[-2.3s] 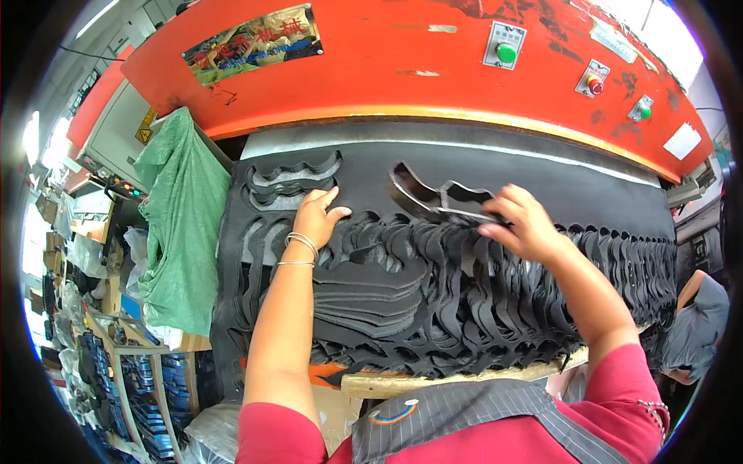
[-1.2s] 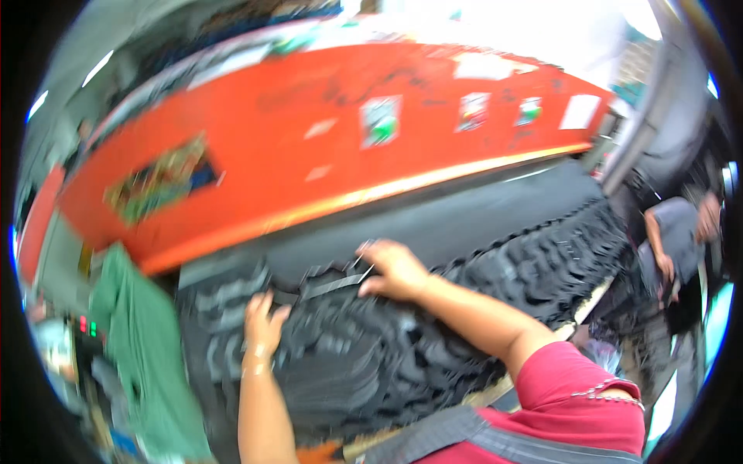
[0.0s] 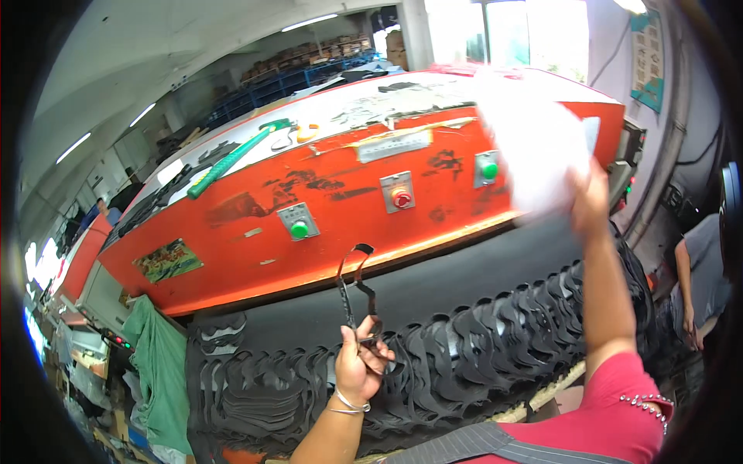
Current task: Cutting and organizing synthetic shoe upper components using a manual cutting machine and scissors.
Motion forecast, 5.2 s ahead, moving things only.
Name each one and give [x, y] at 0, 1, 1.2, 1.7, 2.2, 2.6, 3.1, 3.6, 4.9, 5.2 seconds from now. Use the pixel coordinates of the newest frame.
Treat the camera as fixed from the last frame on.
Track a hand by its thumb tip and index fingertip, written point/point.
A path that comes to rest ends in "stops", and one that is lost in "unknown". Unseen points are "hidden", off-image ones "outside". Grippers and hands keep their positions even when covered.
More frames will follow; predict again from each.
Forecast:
curved steel cutting die: [361, 307] [387, 318] [408, 367] [423, 349] [415, 403] [352, 401] [257, 339] [266, 333] hidden hidden
white wax block: [534, 145] [407, 383] [445, 306] [511, 139] hidden hidden hidden hidden hidden hidden
left hand: [339, 327]/[377, 317] [364, 379]/[395, 371] [382, 368]/[421, 367] [394, 386]/[385, 360] [392, 428]/[382, 406] [247, 362]/[241, 353] [248, 353]/[240, 341] [247, 348]/[240, 334] [301, 345]/[300, 348] [289, 420]/[286, 420]
right hand: [565, 172]/[559, 154] [442, 362]/[440, 366] [479, 305]/[470, 313] [547, 158]/[541, 162] [380, 391]/[374, 359] [373, 414]/[368, 386] [265, 348]/[265, 327] [288, 343]/[290, 311] [560, 210]/[582, 203] [506, 325]/[531, 289]

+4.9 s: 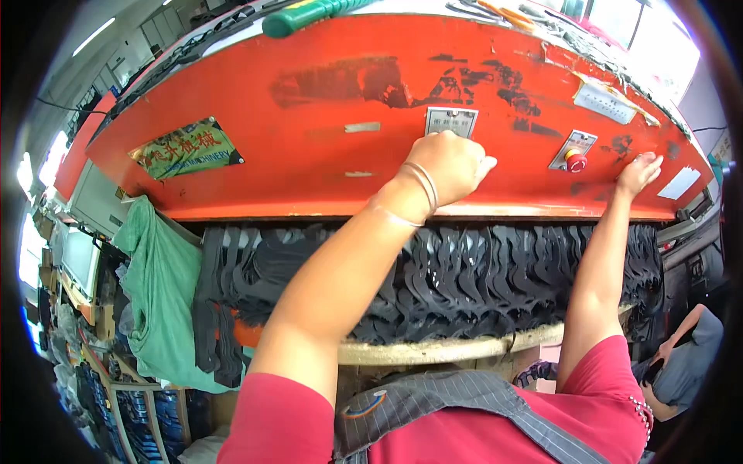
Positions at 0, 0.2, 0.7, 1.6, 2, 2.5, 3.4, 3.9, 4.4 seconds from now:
curved steel cutting die: hidden hidden hidden [329, 184] [326, 179] [434, 136] [430, 149] [436, 151] [439, 148]
wood-edged sliding press table: [447, 349] [447, 349] [459, 364] [390, 349] stops
thin black wavy cut piece: hidden hidden hidden hidden hidden [353, 186] [340, 186] [289, 183] [280, 174]
left hand: [496, 168]/[479, 174] [438, 272]/[418, 276] [363, 375]/[354, 377] [297, 198]/[287, 177] [298, 200]/[294, 188] [318, 189]/[301, 184] [369, 188]/[358, 178] [260, 163]/[265, 163] [267, 152]/[272, 160]
right hand: [655, 159]/[661, 166] [635, 209]/[643, 194] [401, 396]/[410, 382] [335, 194]/[340, 176] [336, 191]/[346, 168] [453, 131]/[439, 131] [442, 150]/[438, 149] [449, 151]/[442, 149] [450, 147]/[446, 147]

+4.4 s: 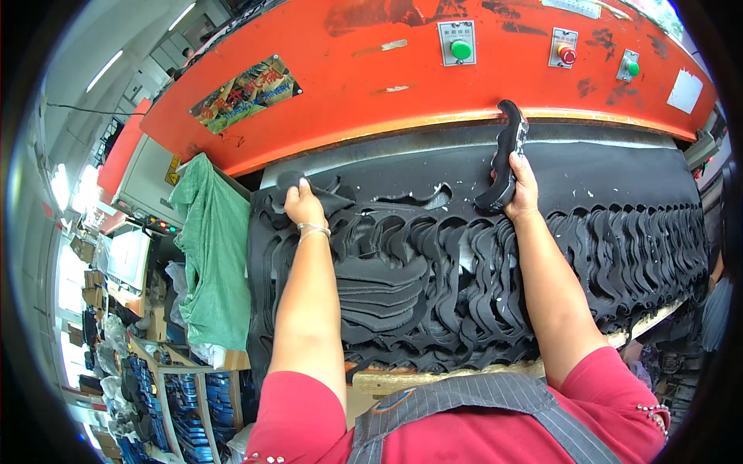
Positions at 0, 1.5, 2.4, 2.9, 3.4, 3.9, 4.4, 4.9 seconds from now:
curved steel cutting die: [505, 158] [454, 156] [389, 167] [395, 166] [400, 167] [389, 190] hidden hidden
wood-edged sliding press table: [453, 372] [453, 372] [453, 372] [453, 372] [453, 372] [453, 372] [453, 372] [474, 386]
left hand: [306, 176]/[312, 183] [264, 262]/[275, 246] [357, 190]/[346, 169] [354, 191]/[349, 172] [358, 189]/[352, 172] [462, 202]/[454, 188] [540, 283]/[522, 285] [442, 401]/[433, 403]
right hand: [516, 152]/[510, 152] [474, 209]/[480, 190] [413, 180]/[403, 154] [435, 174]/[440, 140] [441, 174]/[452, 138] [650, 132]/[649, 117] [700, 196]/[704, 179] [477, 413]/[477, 401]

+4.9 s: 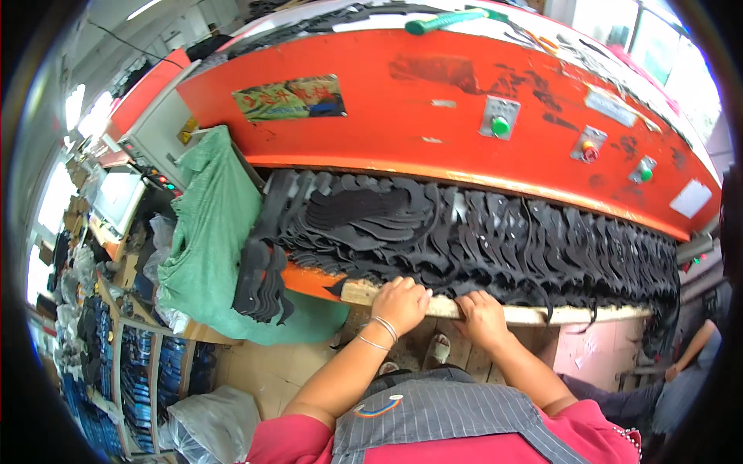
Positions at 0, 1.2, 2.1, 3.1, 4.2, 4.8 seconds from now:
curved steel cutting die: hidden [400, 116] [426, 62] [468, 92] [603, 163] [606, 208]
wood-edged sliding press table: [453, 309] [460, 344] stops
left hand: [429, 294]/[419, 300] [371, 134]/[380, 124] [370, 134]/[380, 122] [404, 101]/[397, 90] [310, 137]/[331, 129] [483, 171]/[475, 153]
right hand: [457, 326]/[460, 306] [408, 142]/[415, 127] [433, 48]/[433, 51] [467, 123]/[477, 110] [602, 206]/[603, 195] [586, 221]/[585, 197]

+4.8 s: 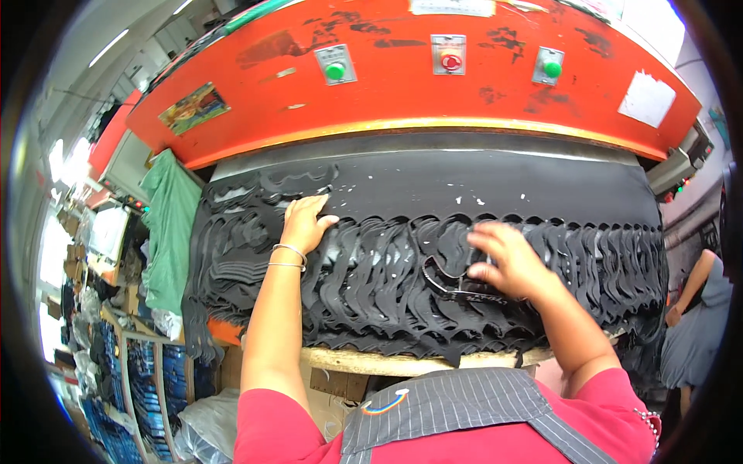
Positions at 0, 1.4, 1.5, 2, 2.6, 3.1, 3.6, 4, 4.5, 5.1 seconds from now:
curved steel cutting die: [467, 284] [360, 181] [360, 182] [372, 184] [376, 183] hidden hidden hidden [344, 198] [422, 134]
wood-edged sliding press table: [406, 365] [406, 365] [406, 365] [406, 365] [406, 365] [406, 365] [411, 337] [417, 326] [378, 356] [378, 356]
left hand: [329, 220]/[321, 198] [333, 205]/[323, 188] [334, 204]/[324, 187] [335, 202]/[327, 183] [336, 204]/[328, 184] [315, 195]/[316, 198] [349, 358]/[345, 357] [353, 359]/[345, 361] [309, 202]/[313, 194] [317, 184]/[323, 167]
right hand: [472, 273]/[471, 236] [368, 197]/[373, 172] [369, 199]/[371, 171] [410, 197]/[413, 164] [415, 200]/[421, 162] [652, 147]/[676, 134] [417, 389]/[421, 366] [416, 382]/[414, 366] [370, 222]/[370, 201] [425, 154]/[432, 125]

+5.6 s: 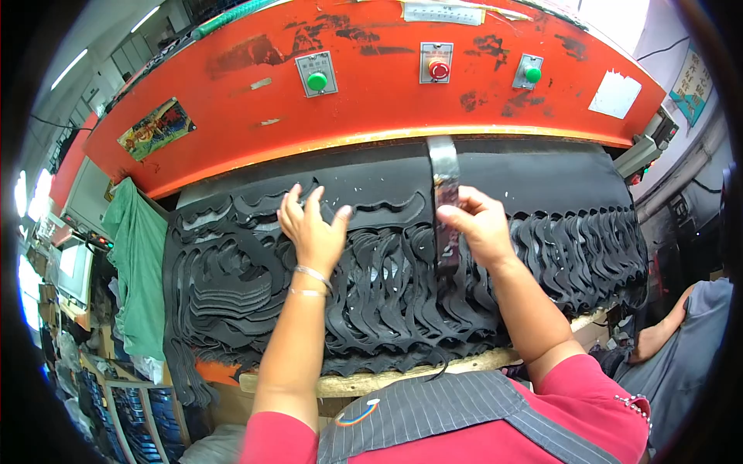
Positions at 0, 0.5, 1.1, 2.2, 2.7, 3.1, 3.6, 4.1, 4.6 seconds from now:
curved steel cutting die: [446, 209] [386, 258] [486, 214] [367, 178] [370, 175] [370, 187] hidden hidden hidden
left hand: [352, 213]/[326, 195] [406, 285]/[383, 265] [219, 278]/[229, 285] [315, 197]/[315, 183] [320, 195]/[320, 181] [314, 205]/[312, 192] [386, 310]/[383, 309] [390, 314]/[386, 316] [435, 378]/[424, 367]
right hand: [442, 216]/[443, 196] [385, 314]/[377, 299] [460, 229]/[460, 225] [407, 186]/[416, 149] [412, 184]/[421, 150] [479, 170]/[488, 150] [582, 181]/[576, 165] [515, 225]/[508, 212] [379, 369]/[370, 359]

